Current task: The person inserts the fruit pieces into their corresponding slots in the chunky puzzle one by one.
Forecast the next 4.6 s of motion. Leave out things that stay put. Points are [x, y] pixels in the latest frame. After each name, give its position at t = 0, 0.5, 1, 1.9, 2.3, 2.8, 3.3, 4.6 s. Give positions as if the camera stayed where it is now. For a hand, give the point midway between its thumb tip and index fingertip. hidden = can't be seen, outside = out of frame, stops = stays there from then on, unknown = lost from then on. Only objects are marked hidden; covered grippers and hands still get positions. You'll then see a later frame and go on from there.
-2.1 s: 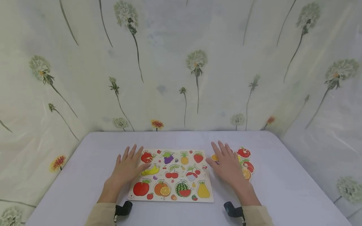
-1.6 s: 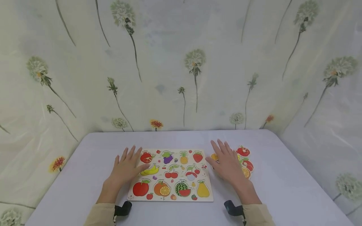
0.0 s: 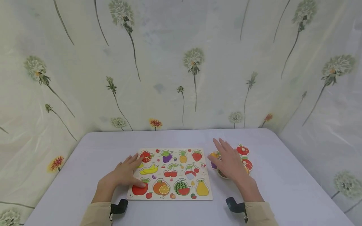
watermelon puzzle piece: [223, 173] [223, 173] [223, 173] [225, 172] [223, 171] [223, 172] [223, 170] [215, 165]
right hand: [217, 147] [220, 149] [222, 152] [226, 166] [226, 169] [225, 169] [225, 168] [218, 164]

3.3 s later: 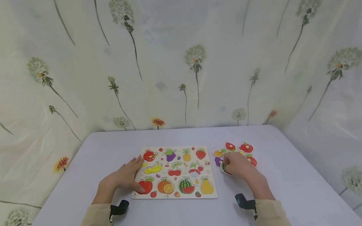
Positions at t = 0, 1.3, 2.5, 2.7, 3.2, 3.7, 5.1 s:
watermelon puzzle piece: [227, 168] [220, 163] [202, 172] [200, 174] [195, 178] [190, 182] [188, 184]
right hand: [229, 166] [222, 162] [206, 171] [204, 172] [199, 176] [195, 179] [191, 181]

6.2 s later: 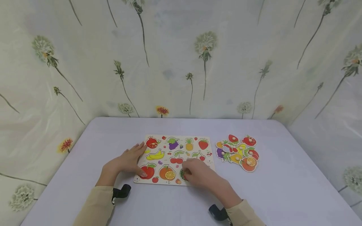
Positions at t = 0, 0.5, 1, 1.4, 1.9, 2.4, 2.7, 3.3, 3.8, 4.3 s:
right hand: [189, 174] [190, 173] [190, 172] [197, 166] [209, 156] [230, 143] [233, 145] [233, 148] stops

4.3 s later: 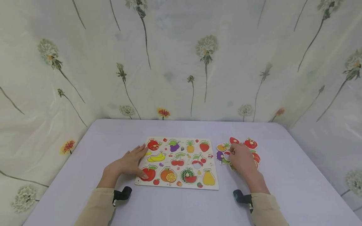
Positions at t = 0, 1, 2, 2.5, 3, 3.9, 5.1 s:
red and white lychee puzzle piece: [230, 154] [212, 157] [205, 162] [203, 161] [200, 161] stops
right hand: [234, 152] [216, 153] [209, 157] [208, 157] [206, 157] [206, 157] [202, 159]

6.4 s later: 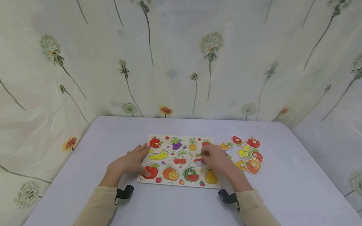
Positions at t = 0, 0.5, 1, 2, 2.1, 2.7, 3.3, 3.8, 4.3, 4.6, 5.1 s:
purple grape puzzle piece: [224, 154] [224, 154] [224, 154] [222, 154] [222, 154] [218, 152] [214, 154] [213, 155] [211, 157] stops
right hand: [207, 155] [221, 148] [229, 150] [225, 154] [225, 155] [223, 153] [219, 153] [217, 154] [215, 154] stops

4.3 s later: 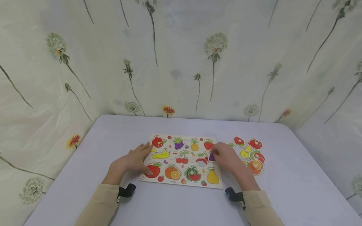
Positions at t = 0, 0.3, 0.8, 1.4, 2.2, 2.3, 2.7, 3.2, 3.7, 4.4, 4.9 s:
purple grape puzzle piece: [213, 157] [212, 157] [212, 157] [205, 155] [190, 153] [188, 153] [184, 151] [180, 148] [178, 145] stops
right hand: [217, 154] [216, 154] [216, 155] [208, 152] [193, 151] [192, 150] [187, 149] [184, 146] [183, 143] stops

